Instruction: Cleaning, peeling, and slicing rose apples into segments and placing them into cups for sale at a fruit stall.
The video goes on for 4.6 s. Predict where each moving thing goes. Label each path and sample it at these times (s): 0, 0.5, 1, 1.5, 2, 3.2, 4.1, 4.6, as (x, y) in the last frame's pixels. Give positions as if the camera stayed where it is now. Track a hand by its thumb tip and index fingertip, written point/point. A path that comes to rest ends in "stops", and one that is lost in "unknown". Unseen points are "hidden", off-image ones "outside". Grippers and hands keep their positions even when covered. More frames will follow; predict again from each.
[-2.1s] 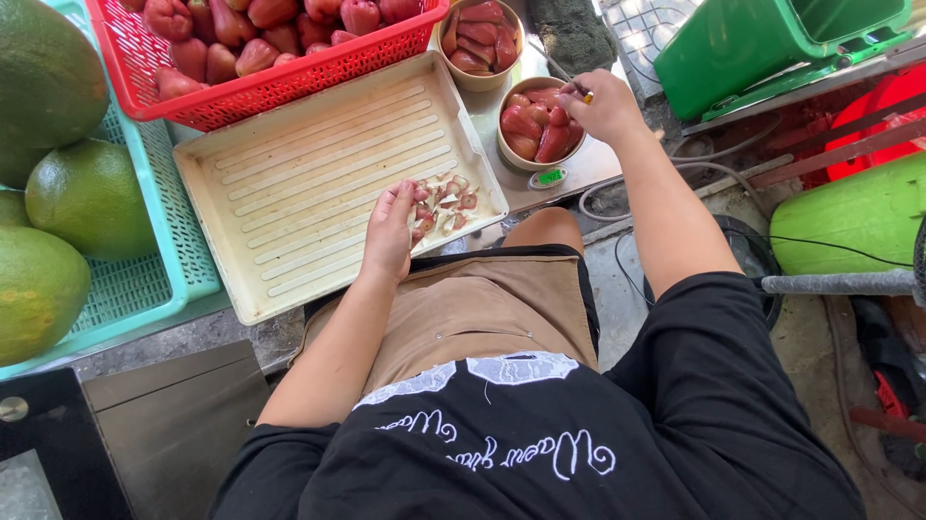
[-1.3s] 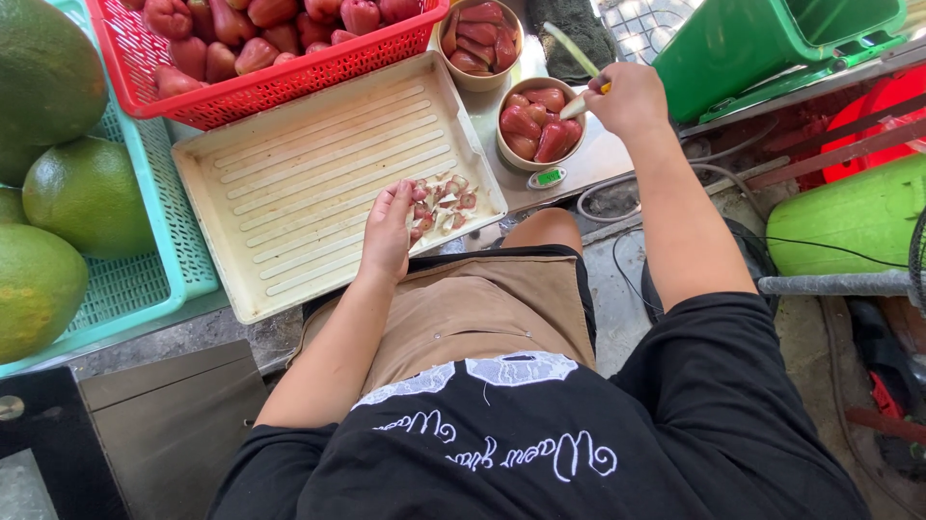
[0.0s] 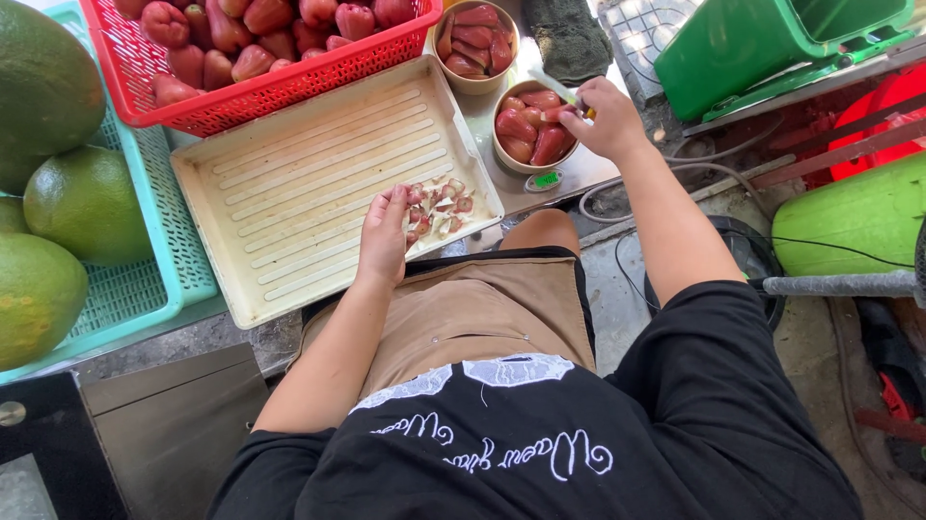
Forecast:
yellow-handled knife: (569, 97) (546, 90) (556, 89) (569, 82) (543, 84) (407, 201) (450, 191) (606, 116)
red and white rose apple segment: hidden hidden hidden (409, 225) (408, 226) (401, 197) (424, 193) (544, 116)
left hand: (399, 188)/(409, 193) (399, 188)/(410, 191) (399, 186)/(411, 190) (391, 188)/(418, 186) (377, 182)/(419, 188) (379, 175)/(397, 157) (367, 179)/(419, 169) (422, 188)/(456, 186)
right hand: (564, 119)/(576, 112) (533, 128)/(551, 116) (548, 126)/(560, 115) (549, 107)/(564, 101) (536, 120)/(549, 113) (428, 220)/(407, 180) (437, 210)/(438, 189) (554, 94)/(551, 100)

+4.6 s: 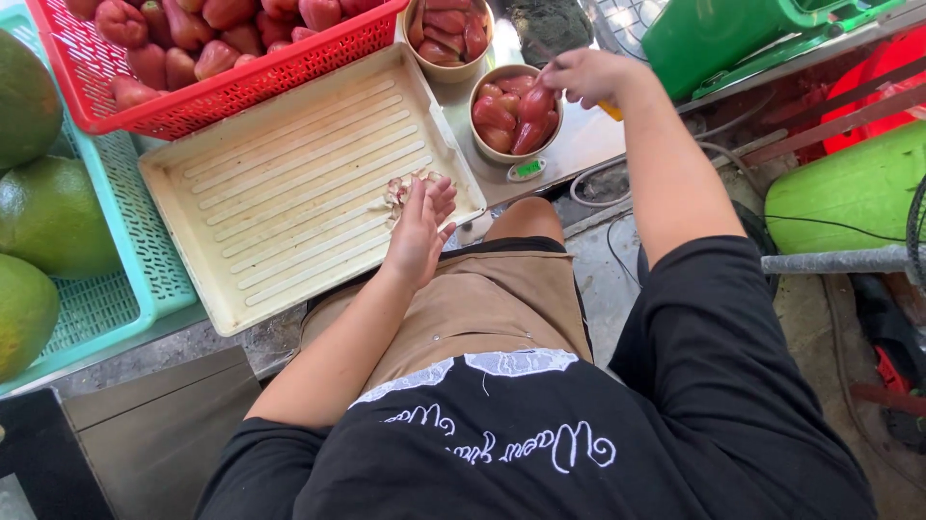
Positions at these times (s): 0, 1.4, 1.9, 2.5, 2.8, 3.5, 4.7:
yellow-handled knife: (599, 101) (594, 101) (576, 85) (545, 95) (565, 109) (593, 117) (533, 85)
red and white rose apple segment: (535, 103) (551, 122) (546, 122) (539, 118) (538, 118) (542, 121) hidden
red rose apple segment: hidden (525, 81) (509, 93) (502, 99) (505, 99) (528, 92) hidden
left hand: (413, 182)/(448, 178) (517, 90)/(509, 79) (494, 106)/(488, 92) (485, 111)/(477, 96) (488, 109)/(481, 94) (513, 93)/(516, 69) (490, 105)/(492, 88)
right hand: (545, 80)/(543, 86) (571, 113)/(571, 111) (557, 105)/(568, 100) (528, 136)/(551, 112) (540, 120)/(548, 105) (572, 111)/(569, 102) (523, 114)/(531, 103)

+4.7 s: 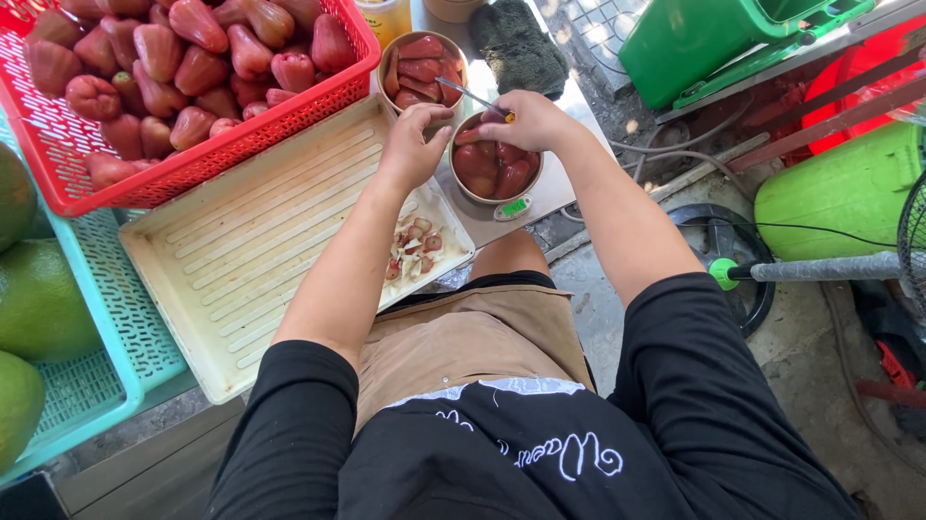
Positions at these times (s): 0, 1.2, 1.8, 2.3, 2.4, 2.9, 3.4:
yellow-handled knife: (489, 105) (480, 95) (497, 88) (524, 104) (532, 106) (613, 151) (531, 164)
left hand: (449, 131)/(448, 114) (463, 128)/(463, 116) (469, 134)/(468, 123) (486, 150)/(476, 123) (482, 149)/(471, 118) (405, 139)/(386, 113) (428, 164)/(411, 136)
right hand: (483, 135)/(490, 123) (476, 131)/(493, 114) (492, 121)/(505, 114) (514, 138)/(514, 130) (512, 138)/(514, 129) (586, 152)/(583, 151) (520, 165)/(518, 157)

